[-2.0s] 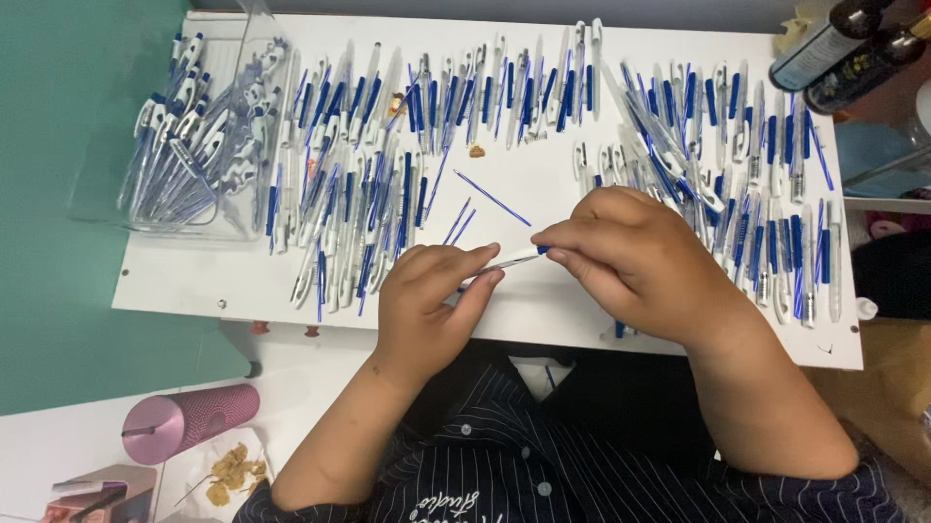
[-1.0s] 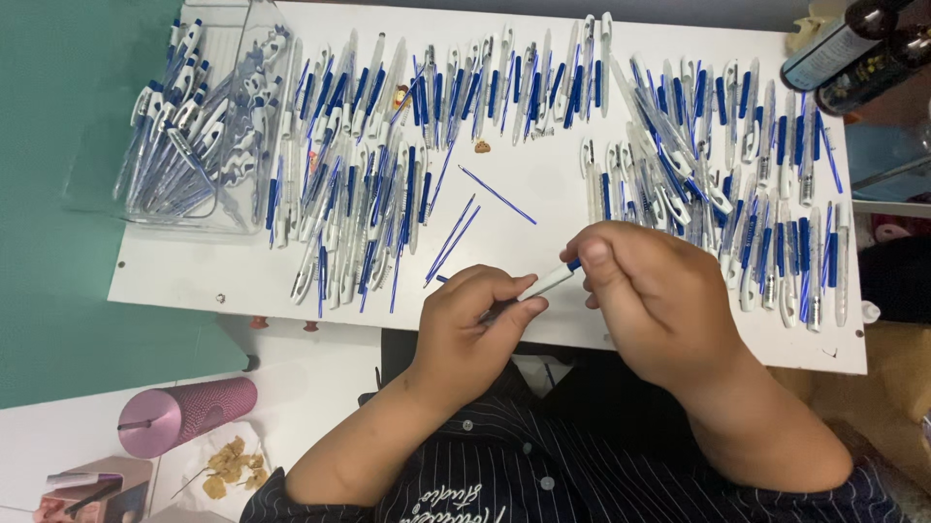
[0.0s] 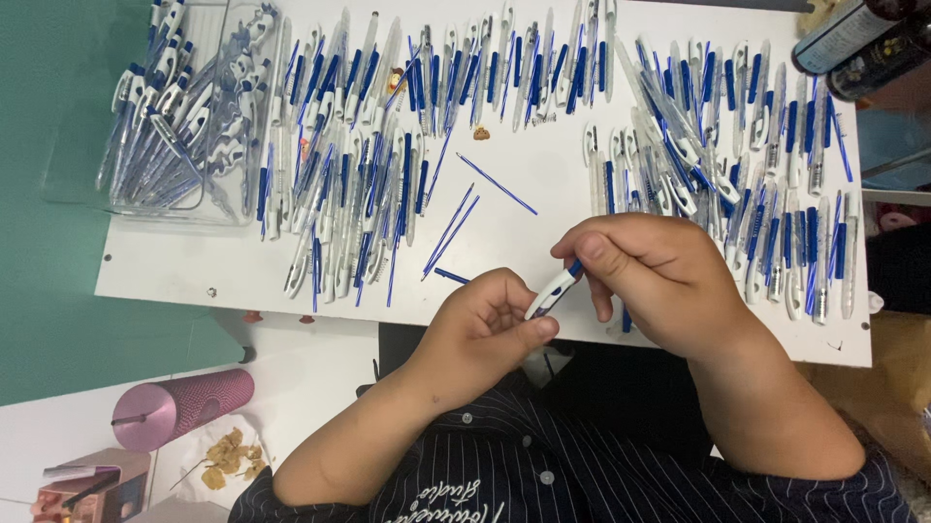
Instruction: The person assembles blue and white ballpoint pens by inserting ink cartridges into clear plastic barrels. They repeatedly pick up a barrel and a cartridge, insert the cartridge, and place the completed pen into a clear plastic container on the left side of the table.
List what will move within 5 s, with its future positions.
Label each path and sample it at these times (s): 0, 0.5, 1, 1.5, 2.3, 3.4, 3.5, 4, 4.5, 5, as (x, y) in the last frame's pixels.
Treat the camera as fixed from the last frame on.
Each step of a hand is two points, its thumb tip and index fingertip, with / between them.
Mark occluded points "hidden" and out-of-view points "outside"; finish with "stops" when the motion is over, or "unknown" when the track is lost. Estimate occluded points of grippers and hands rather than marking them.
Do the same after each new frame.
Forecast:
blue and white ballpoint pen: (541, 305) (545, 312) (546, 350) (530, 334) (473, 280) hidden hidden hidden hidden hidden
left hand: (553, 327)/(528, 325) (557, 330)/(536, 314) (545, 349)/(542, 328) (549, 351)/(535, 335) (483, 297)/(487, 291) (412, 221)/(393, 219) (392, 220)/(384, 215) (386, 201)/(370, 201) (347, 168)/(343, 176) (343, 194)/(338, 159)
right hand: (582, 243)/(557, 256) (623, 271)/(592, 270) (628, 382)/(599, 347) (584, 324)/(550, 305) (714, 234)/(713, 185) (776, 246)/(780, 231) (773, 252)/(774, 238) (782, 256)/(784, 237) (688, 233)/(683, 211) (443, 221)/(440, 193)

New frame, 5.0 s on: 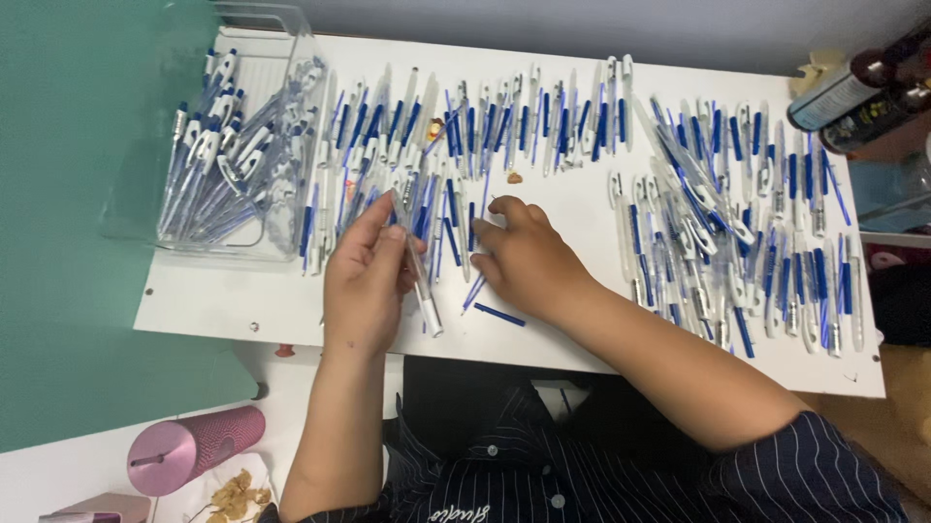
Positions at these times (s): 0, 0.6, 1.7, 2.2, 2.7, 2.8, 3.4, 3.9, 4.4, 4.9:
clear pen barrel with white clip: (416, 264) (420, 255) (589, 267) (601, 290) (588, 291) (572, 284) (561, 278) (567, 281) (573, 284) (575, 286)
thin blue ink cartridge: (536, 228) (536, 228) (536, 228) (536, 228) (536, 228) (536, 228) (551, 223) (692, 253) (700, 251) (661, 266)
left hand: (398, 232)/(389, 199) (395, 224)/(370, 185) (583, 298)/(564, 318) (601, 303)/(607, 312) (590, 303)/(584, 305) (576, 296)/(569, 298) (561, 287)/(557, 293) (562, 296)/(559, 292) stops
right hand: (485, 257)/(480, 232) (481, 256)/(475, 249) (636, 217)/(621, 219) (635, 247)/(619, 251) (637, 259)/(624, 255) (636, 252)/(619, 254) (602, 257)/(597, 245) (806, 245)/(780, 238) (831, 247)/(773, 238) (779, 268)/(712, 256)

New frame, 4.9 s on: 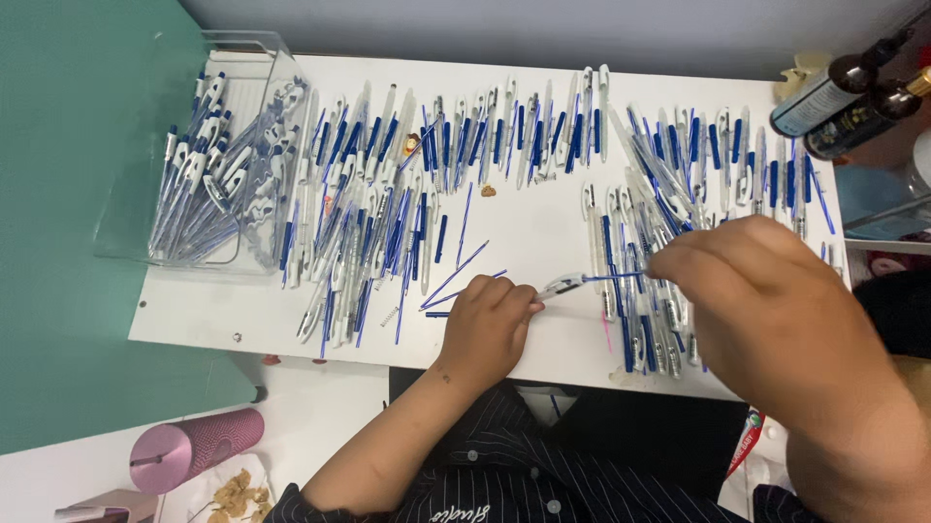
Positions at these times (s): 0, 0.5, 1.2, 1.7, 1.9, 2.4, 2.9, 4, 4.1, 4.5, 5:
clear pen barrel with white clip: (545, 293) (546, 300) (539, 340) (557, 359) (563, 359) (520, 312) (532, 308) (533, 306) (533, 310) (541, 305) (532, 316)
blue pen plunger: hidden hidden hidden hidden hidden (526, 194) (620, 280) hidden hidden (628, 268) (602, 292)
left hand: (533, 304)/(528, 305) (533, 309)/(530, 306) (536, 340)/(531, 324) (545, 352)/(539, 337) (549, 349)/(543, 337) (519, 321)/(518, 314) (516, 322)/(521, 311) (519, 316)/(520, 300) (521, 320)/(522, 305) (523, 325)/(525, 321) (516, 330)/(519, 333)
right hand: (728, 278)/(659, 267) (721, 272)/(647, 265) (419, 264)/(408, 258) (433, 261)/(415, 267) (439, 251)/(422, 258) (531, 209)/(528, 189) (645, 269)/(632, 273) (590, 267)/(564, 260) (590, 270)/(566, 254) (625, 276)/(625, 272) (619, 279)/(615, 313)

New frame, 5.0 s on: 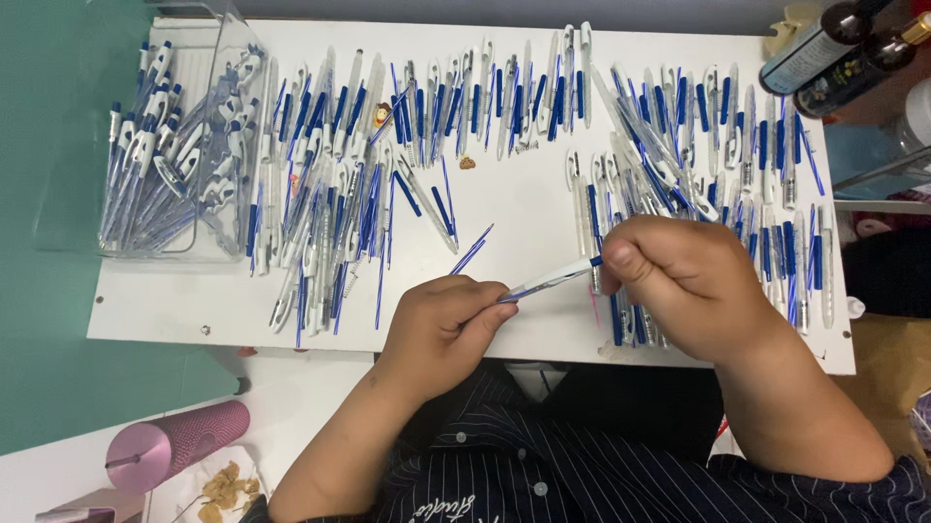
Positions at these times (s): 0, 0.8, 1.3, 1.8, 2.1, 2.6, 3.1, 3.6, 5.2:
clear pen barrel with white clip: (524, 291) (538, 321) (532, 306) (541, 306) (543, 305) (538, 314) (537, 321) (529, 321) (522, 329)
blue pen plunger: (598, 261) (623, 295) (605, 257) (585, 257) (586, 258) (575, 270) (582, 265) hidden (571, 274)
left hand: (508, 307)/(511, 309) (506, 336)/(523, 352) (536, 329)/(551, 326) (533, 318)/(544, 320) (533, 308)/(566, 321) (531, 315)/(565, 333) (533, 317)/(567, 337) (527, 309)/(565, 329) (521, 311)/(564, 330)
right hand: (615, 247)/(611, 284) (653, 279)/(630, 286) (606, 265)/(590, 237) (580, 249)/(576, 262) (599, 232)/(583, 249) (579, 251)/(563, 261) (587, 255)/(558, 270) (569, 265)/(540, 259) (583, 275)/(557, 259)

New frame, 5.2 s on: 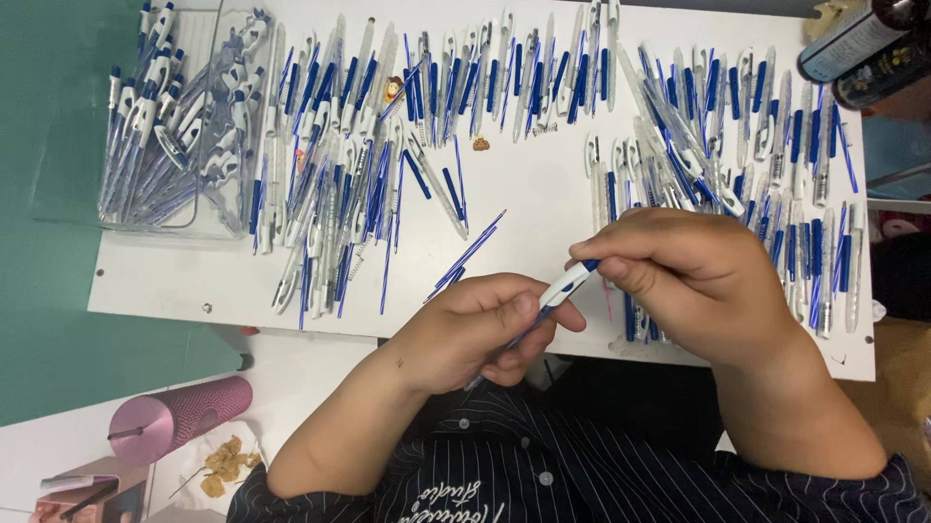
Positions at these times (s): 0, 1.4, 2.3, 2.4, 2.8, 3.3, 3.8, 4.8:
blue pen plunger: (454, 280) (454, 280) hidden hidden hidden hidden (475, 230) (464, 271)
left hand: (535, 302)/(579, 322) (311, 226)/(300, 195) (455, 260)/(455, 255) (455, 261)/(456, 255) (461, 264)/(460, 257) (469, 273)/(471, 261) (478, 272)/(481, 262) (473, 295)/(468, 260)

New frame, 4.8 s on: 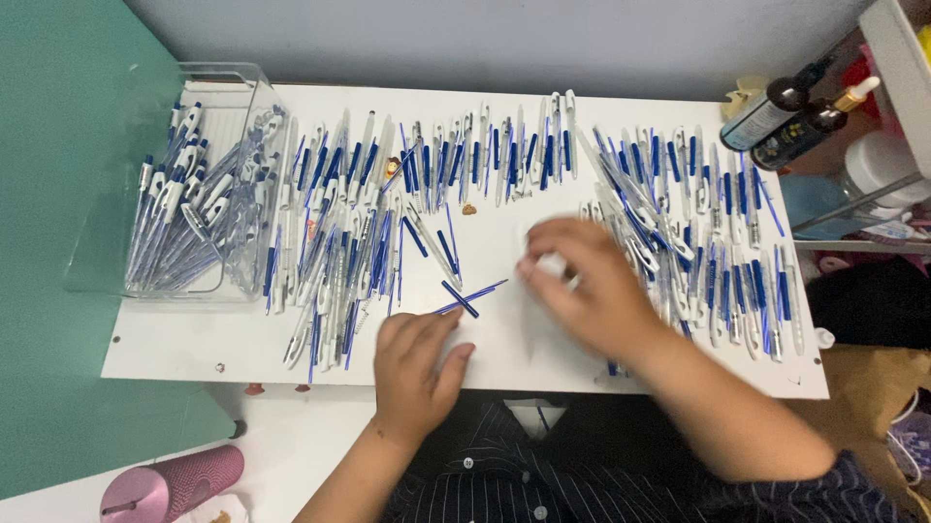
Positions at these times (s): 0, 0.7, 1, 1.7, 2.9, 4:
clear pen barrel with white clip: hidden (420, 340) (421, 320) (425, 314) (432, 311) (434, 310)
thin blue ink cartridge: (471, 296) (471, 296) (459, 298) (484, 289) (512, 259) (512, 259)
left hand: (470, 343)/(463, 311) (430, 345)/(411, 303) (431, 329)/(408, 296) (434, 328)/(414, 294) (439, 325)/(422, 292) (441, 325)/(426, 295)
right hand: (526, 269)/(522, 262) (539, 276)/(530, 260) (505, 297)/(498, 293) (533, 290)/(527, 289) (544, 224)/(535, 215) (508, 178)/(504, 170)

